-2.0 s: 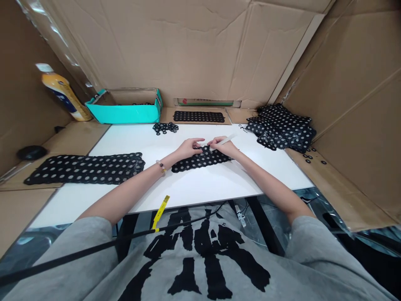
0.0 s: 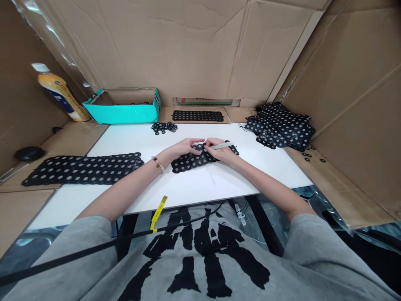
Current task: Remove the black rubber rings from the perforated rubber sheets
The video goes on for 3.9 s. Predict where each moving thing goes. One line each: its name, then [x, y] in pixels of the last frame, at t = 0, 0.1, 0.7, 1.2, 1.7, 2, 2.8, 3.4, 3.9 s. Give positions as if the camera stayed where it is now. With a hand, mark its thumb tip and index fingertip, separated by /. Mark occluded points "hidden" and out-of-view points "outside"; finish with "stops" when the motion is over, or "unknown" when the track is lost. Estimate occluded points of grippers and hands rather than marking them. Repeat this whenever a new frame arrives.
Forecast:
black perforated rubber sheet: [204, 156] [203, 156] [209, 157] [207, 157] [207, 157] [210, 157] stops
white pen-shaped tool: [219, 146] [219, 144] [224, 141] [222, 143] [221, 143] [226, 140] [222, 143] [223, 142] [220, 146]
left hand: [203, 155]/[209, 142] [202, 154]/[209, 141] [207, 155]/[208, 139] [207, 155]/[213, 141] [206, 154]/[213, 142] [203, 151]/[204, 140] [203, 152]/[203, 151] [205, 152]/[207, 142] [204, 150]/[205, 141]
right hand: [206, 146]/[208, 149] [205, 146]/[208, 149] [212, 146]/[214, 149] [209, 147]/[212, 150] [208, 147]/[211, 149] [213, 147]/[217, 149] [209, 145]/[211, 148] stops

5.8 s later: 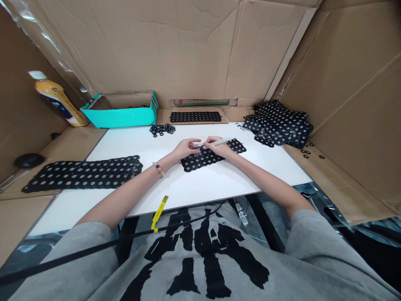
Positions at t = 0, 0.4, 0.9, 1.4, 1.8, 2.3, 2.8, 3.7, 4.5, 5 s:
black perforated rubber sheet: [212, 155] [211, 155] [213, 154] [212, 154] [216, 154] [216, 154] [215, 154] [215, 154] [220, 153] [220, 153]

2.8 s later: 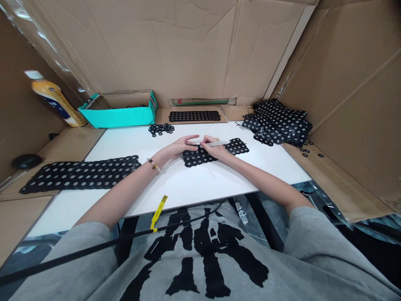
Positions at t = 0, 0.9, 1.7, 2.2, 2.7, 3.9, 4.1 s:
left hand: [199, 151]/[201, 136] [199, 153]/[201, 141] [199, 151]/[201, 141] [198, 150]/[198, 137] [198, 151]/[200, 137] [197, 150]/[198, 141] [193, 149]/[192, 147]

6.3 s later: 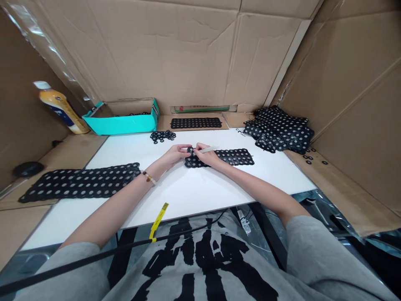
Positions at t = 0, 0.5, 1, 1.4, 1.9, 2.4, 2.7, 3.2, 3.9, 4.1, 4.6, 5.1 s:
black perforated rubber sheet: [218, 157] [218, 157] [216, 158] [213, 154] [205, 152] [193, 146] [190, 146] [187, 145] stops
white pen-shaped tool: [207, 150] [214, 143] [216, 142] [222, 135] [221, 135] [220, 137] [219, 138] [217, 141] [216, 144] stops
left hand: [193, 156]/[193, 147] [196, 160]/[195, 151] [193, 152]/[193, 150] [188, 146]/[190, 143] [205, 159]/[203, 159] [200, 153]/[198, 146] [195, 147]/[194, 144] [198, 153]/[193, 152] [196, 151]/[192, 151] [196, 151]/[192, 151] [197, 152]/[192, 156] [196, 150]/[192, 155]
right hand: [194, 150]/[198, 154] [198, 145]/[202, 149] [202, 147]/[206, 150] [205, 140]/[210, 144] [208, 130]/[213, 135] [202, 140]/[208, 144] [202, 141]/[208, 144] [199, 142]/[205, 145] stops

